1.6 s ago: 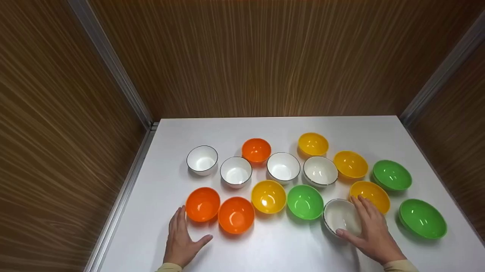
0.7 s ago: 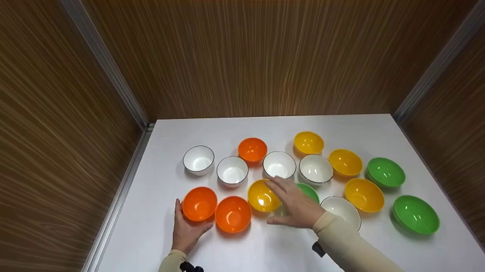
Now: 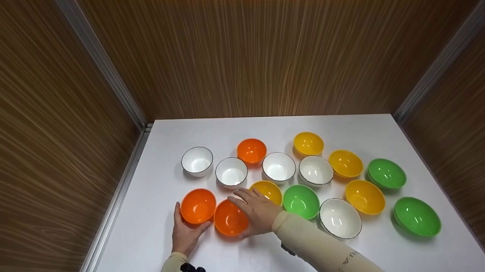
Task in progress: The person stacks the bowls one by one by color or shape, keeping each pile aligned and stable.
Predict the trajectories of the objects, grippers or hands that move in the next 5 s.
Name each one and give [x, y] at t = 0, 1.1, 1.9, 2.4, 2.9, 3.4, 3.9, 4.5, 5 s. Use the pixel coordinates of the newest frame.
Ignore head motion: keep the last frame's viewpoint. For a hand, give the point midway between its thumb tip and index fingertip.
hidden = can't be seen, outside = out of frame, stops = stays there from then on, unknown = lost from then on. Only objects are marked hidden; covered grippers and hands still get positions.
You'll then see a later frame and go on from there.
orange plastic bowl: [198, 206] [199, 206] [216, 215] hidden hidden hidden hidden hidden hidden
orange plastic bowl: [230, 218] [231, 216] [229, 201] [224, 204] stops
left hand: [198, 208] [200, 207] [224, 206] stops
right hand: [237, 215] [236, 212] [234, 199] [230, 201] [229, 203] [230, 203] [232, 202] [237, 201] [242, 184]

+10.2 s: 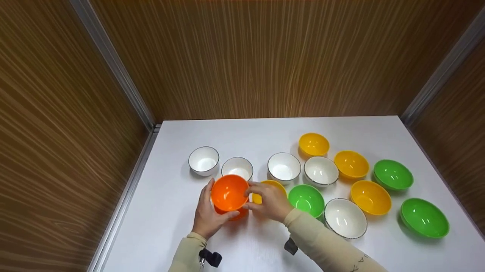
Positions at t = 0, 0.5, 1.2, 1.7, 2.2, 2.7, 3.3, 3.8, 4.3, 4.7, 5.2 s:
right hand: [249, 199] [248, 194] [245, 198] [246, 200] [246, 200] [246, 198] [255, 194] [294, 172] [351, 169] [379, 172] [381, 178]

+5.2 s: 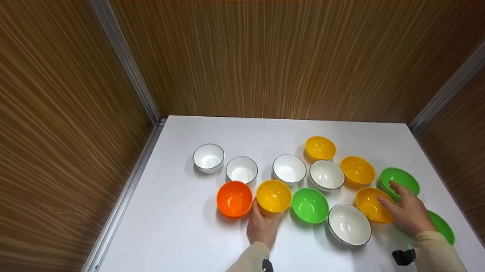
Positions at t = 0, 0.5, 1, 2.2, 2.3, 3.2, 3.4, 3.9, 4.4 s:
yellow plastic bowl: [374, 205] [374, 205] [374, 205] [369, 202] [369, 202] [370, 193] [362, 190] [340, 183] [296, 188]
right hand: [389, 186] [385, 193] [379, 197] [366, 191] [366, 191] [369, 184] [363, 181] [337, 177] [295, 184]

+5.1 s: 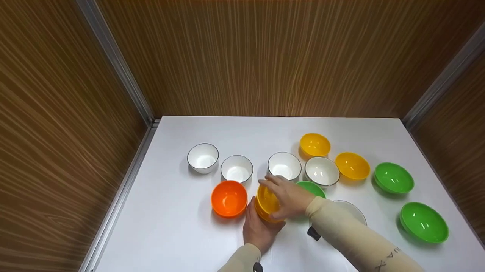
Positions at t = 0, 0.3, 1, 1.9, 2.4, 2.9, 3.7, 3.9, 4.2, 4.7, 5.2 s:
right hand: [269, 195] [267, 197] [264, 201] [264, 202] [271, 188] [321, 153] [360, 161] [357, 164] [354, 166] [353, 165] [351, 164]

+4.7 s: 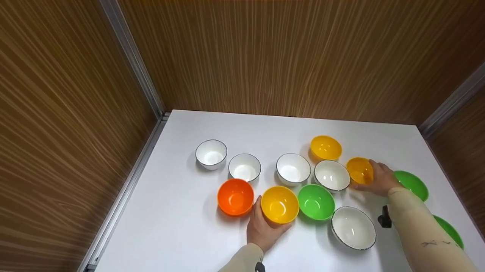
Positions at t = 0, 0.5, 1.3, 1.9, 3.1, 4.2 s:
yellow plastic bowl: [361, 171] [359, 170] [358, 170] [363, 171] [352, 154] [297, 175]
right hand: [365, 171] [362, 170] [362, 170] [368, 169] [359, 152] [306, 172]

